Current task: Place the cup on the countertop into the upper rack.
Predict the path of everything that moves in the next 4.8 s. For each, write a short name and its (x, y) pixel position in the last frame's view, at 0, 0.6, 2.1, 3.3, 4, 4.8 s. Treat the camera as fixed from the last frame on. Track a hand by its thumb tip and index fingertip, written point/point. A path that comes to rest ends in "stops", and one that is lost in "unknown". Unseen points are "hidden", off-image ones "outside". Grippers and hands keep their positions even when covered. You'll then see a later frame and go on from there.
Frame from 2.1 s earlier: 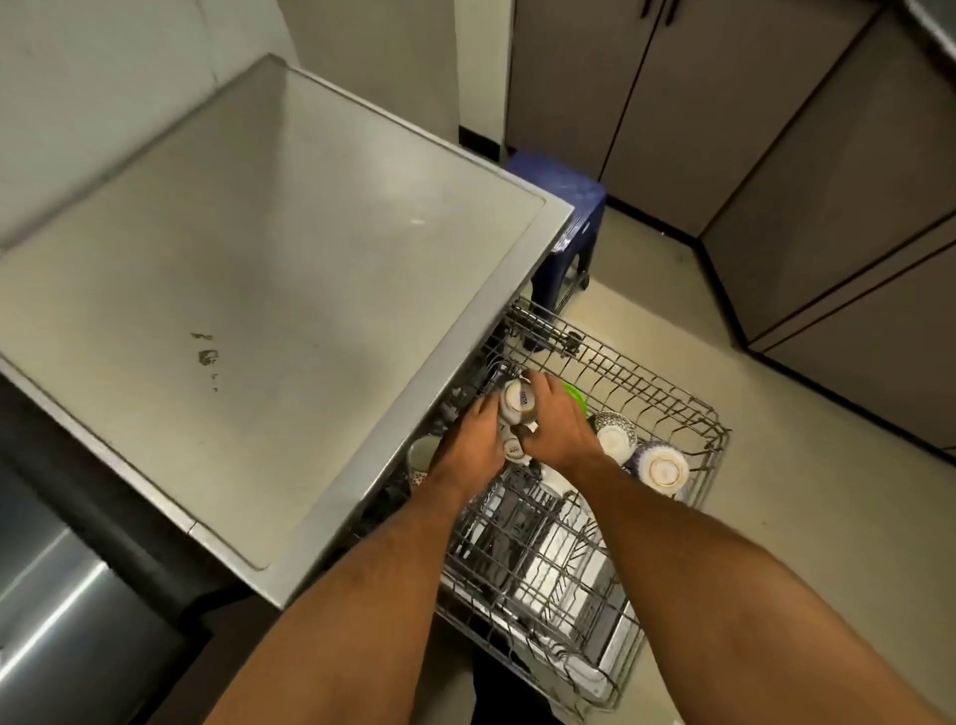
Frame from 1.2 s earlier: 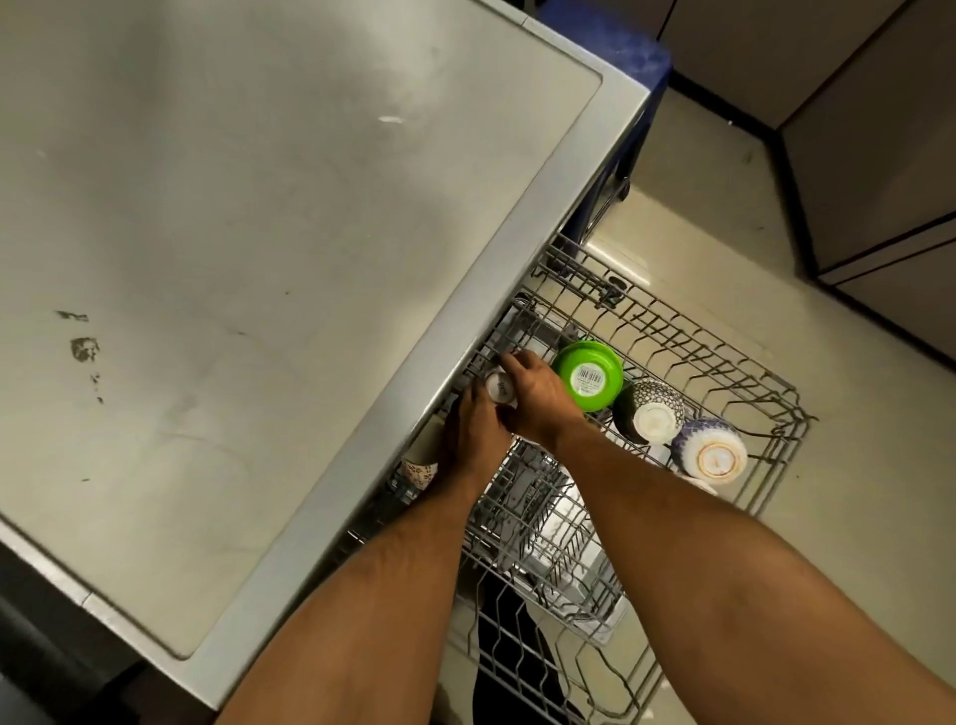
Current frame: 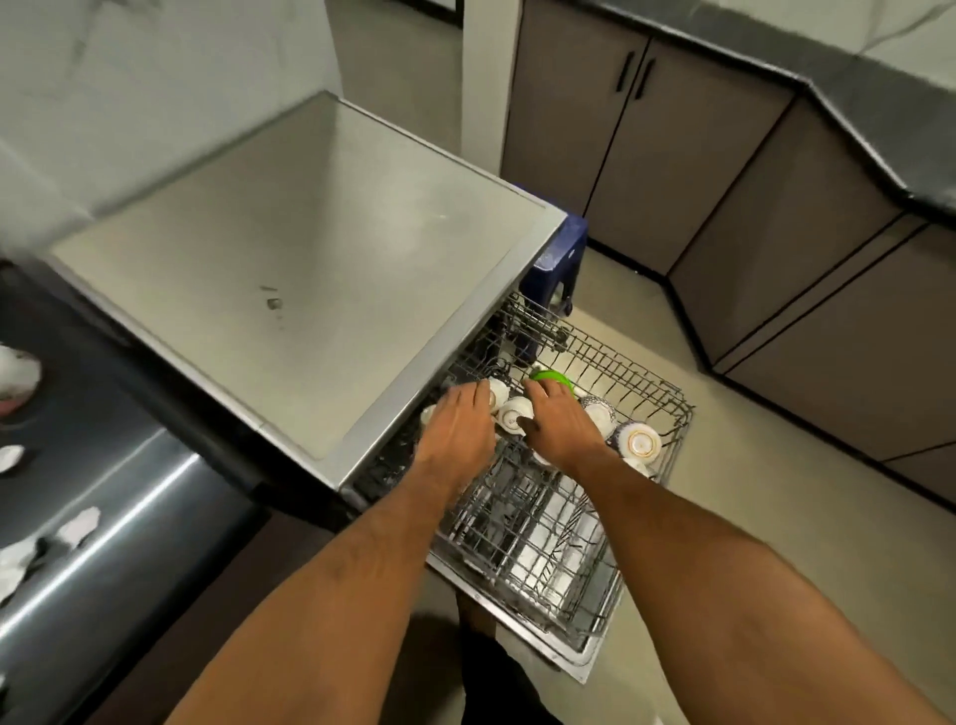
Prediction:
white bowl with orange ring: (12, 377) (12, 377) (19, 367) (529, 371) (518, 360) (511, 357)
left hand: (491, 417)/(484, 375) (146, 465)/(115, 412) outside (515, 395)/(504, 360) (521, 365)/(509, 340) (515, 364)/(505, 347)
right hand: (520, 422)/(526, 379) (215, 446)/(212, 384) outside (520, 404)/(542, 338) (520, 381)/(525, 330) (516, 374)/(522, 334)

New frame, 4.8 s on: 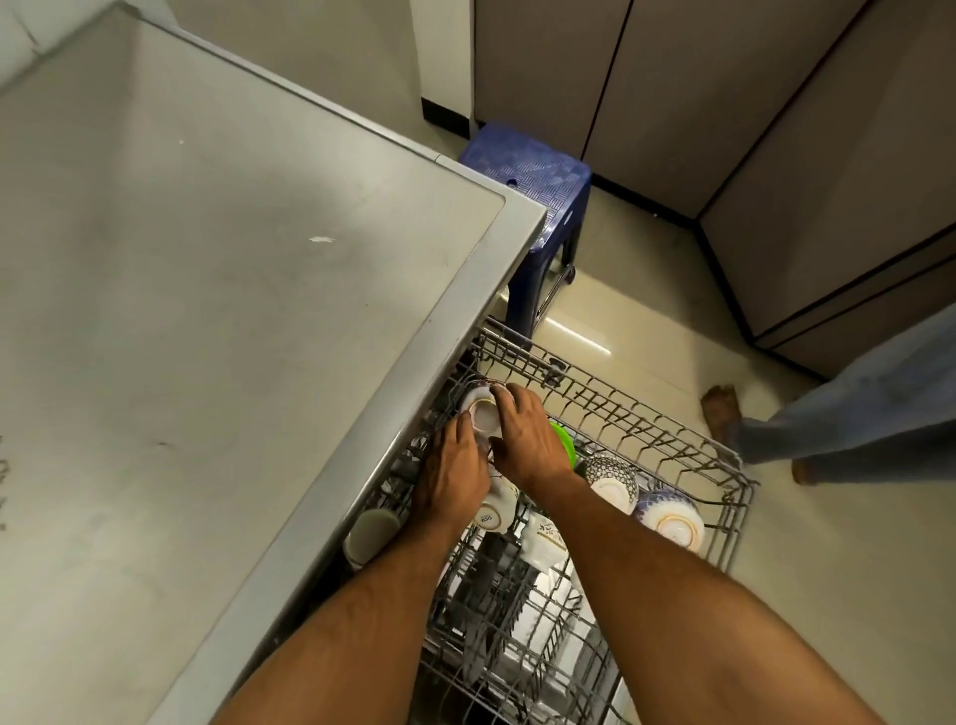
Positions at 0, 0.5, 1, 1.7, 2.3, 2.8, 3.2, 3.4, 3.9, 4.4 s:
left hand: (484, 441)/(469, 410) (470, 546)/(457, 491) outside outside outside outside outside outside outside outside
right hand: (488, 448)/(493, 387) (522, 530)/(525, 463) outside/(274, 716) outside outside outside outside outside outside outside

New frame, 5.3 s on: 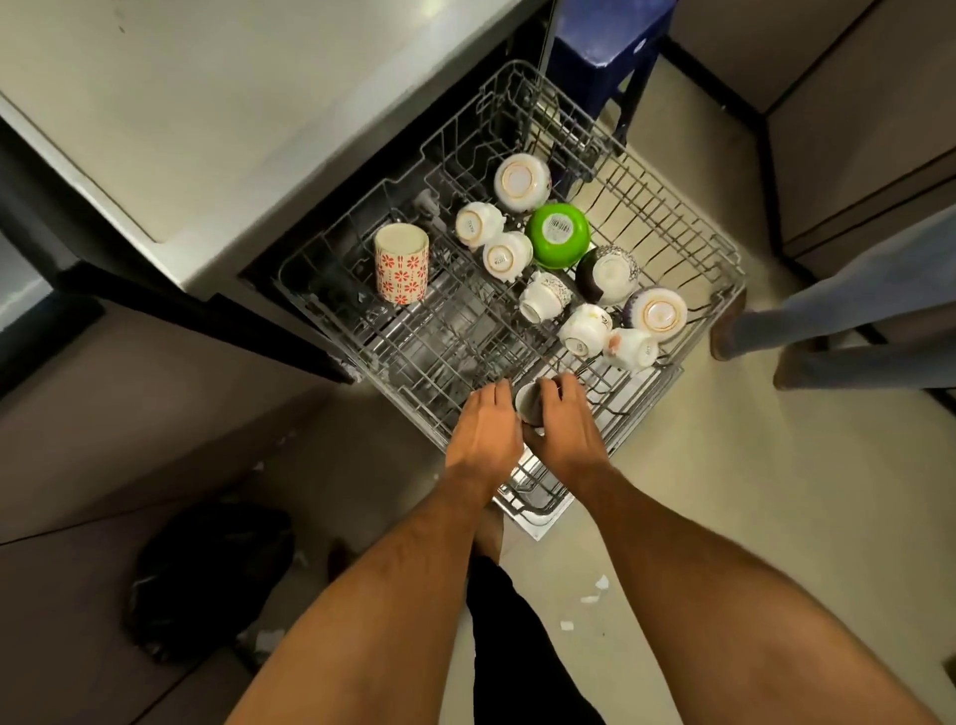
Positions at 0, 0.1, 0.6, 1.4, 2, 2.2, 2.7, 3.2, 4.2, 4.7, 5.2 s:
left hand: (515, 411)/(503, 375) (515, 414)/(505, 376) (516, 413)/(504, 379) (165, 287)/(123, 201) outside outside outside outside outside outside outside
right hand: (523, 429)/(538, 387) (523, 430)/(534, 389) (528, 429)/(531, 390) (305, 302)/(299, 230) outside outside outside outside outside outside outside

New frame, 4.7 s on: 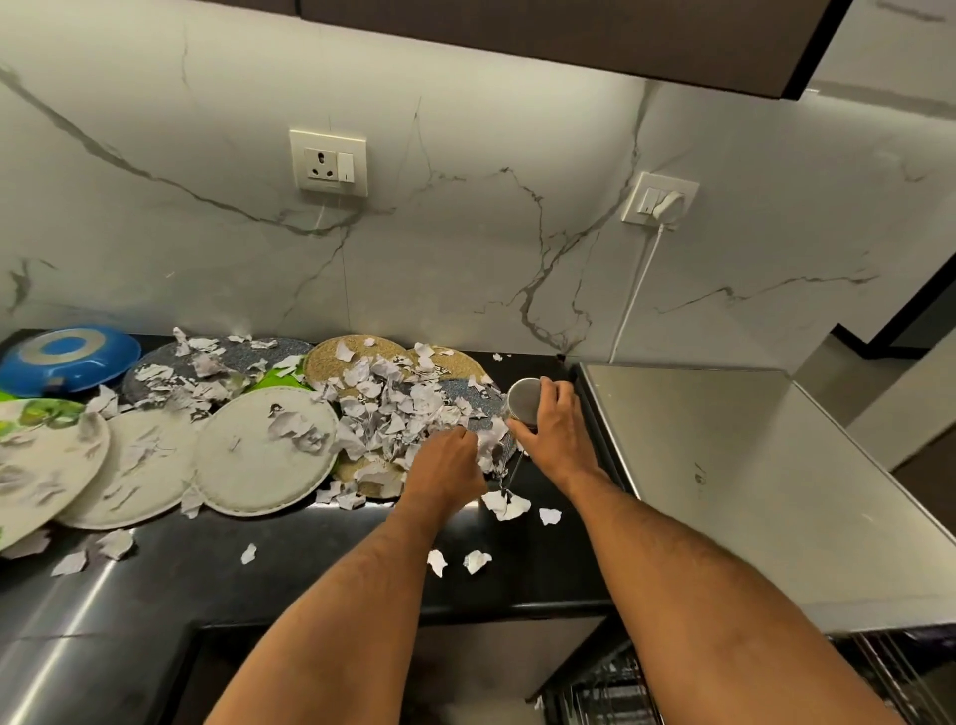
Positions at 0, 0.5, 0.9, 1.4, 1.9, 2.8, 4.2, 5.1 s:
larger steel cup with wire handle: (524, 401) (562, 427) (702, 556) outside outside outside stops
left hand: (474, 462)/(471, 453) (509, 454)/(502, 432) (666, 551)/(658, 513) outside/(823, 694) outside outside outside outside
right hand: (507, 424)/(541, 380) (541, 449)/(580, 405) (677, 577)/(729, 539) outside outside outside outside outside

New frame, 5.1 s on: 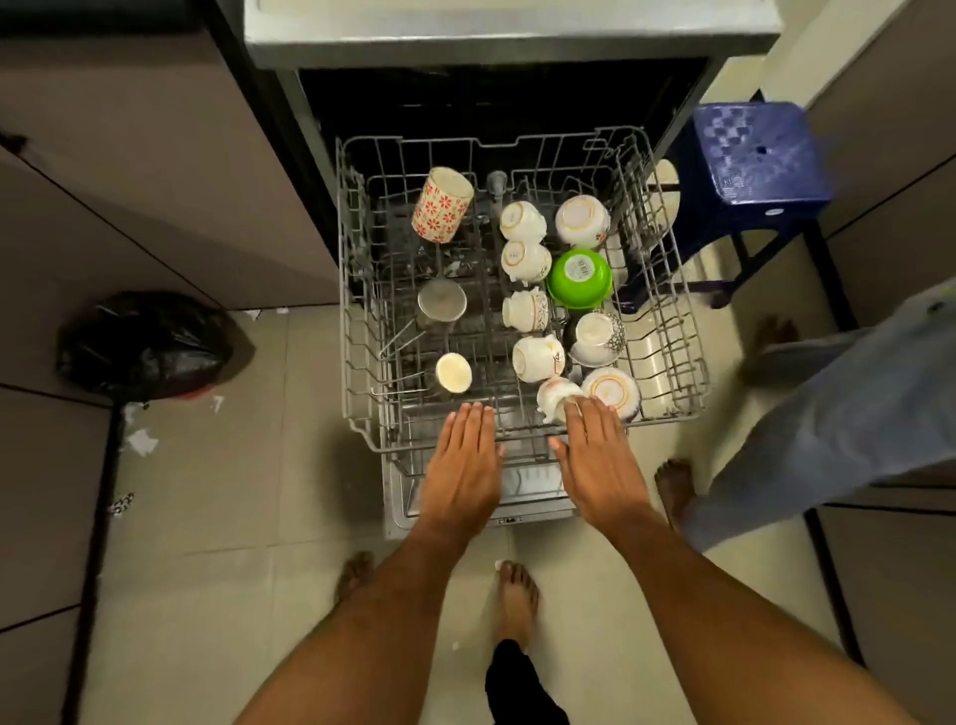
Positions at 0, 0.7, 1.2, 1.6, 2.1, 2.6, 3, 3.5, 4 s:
gray wire upper dishwasher rack: (511, 296) (511, 296) (508, 295) (508, 269) (498, 232) (493, 191) (486, 143) (484, 117) (484, 122)
left hand: (499, 444)/(485, 404) (485, 442)/(475, 409) (483, 446)/(483, 410) (490, 401)/(475, 372) (484, 354)/(468, 324) (480, 309)/(468, 277) (474, 237)/(458, 205) (469, 203)/(452, 173) (465, 168)/(448, 143)
right hand: (557, 431)/(573, 402) (549, 434)/(575, 402) (548, 430)/(571, 403) (550, 395)/(571, 363) (535, 348)/(558, 317) (533, 299)/(557, 270) (524, 228)/(551, 203) (517, 194)/(544, 168) (513, 163)/(539, 137)

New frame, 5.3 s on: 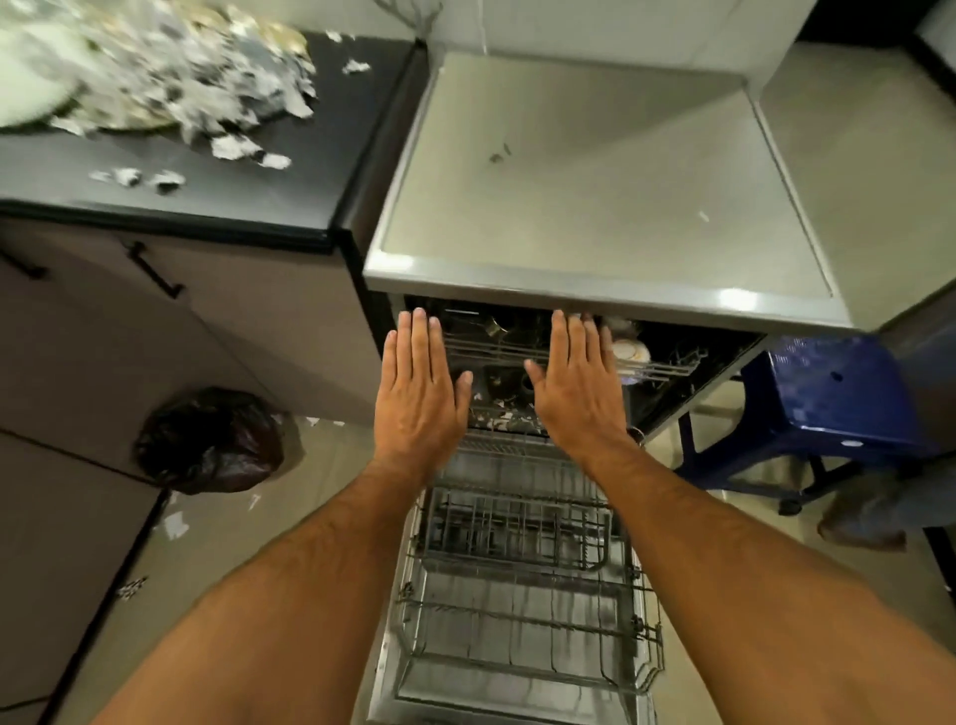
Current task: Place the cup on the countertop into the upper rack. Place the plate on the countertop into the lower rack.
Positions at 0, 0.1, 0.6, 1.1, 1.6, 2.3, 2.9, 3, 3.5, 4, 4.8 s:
round white plate: (22, 72) (22, 72) (22, 72) (22, 72) (22, 72) (22, 72) (22, 72) (22, 72) (14, 74) outside outside
left hand: (465, 368)/(425, 318) (435, 360)/(389, 305) (152, 251)/(60, 172) outside outside outside outside outside outside outside outside
right hand: (533, 360)/(567, 315) (520, 349)/(554, 299) (287, 216)/(331, 142) outside outside outside outside outside (39, 30)/(73, 35) outside outside

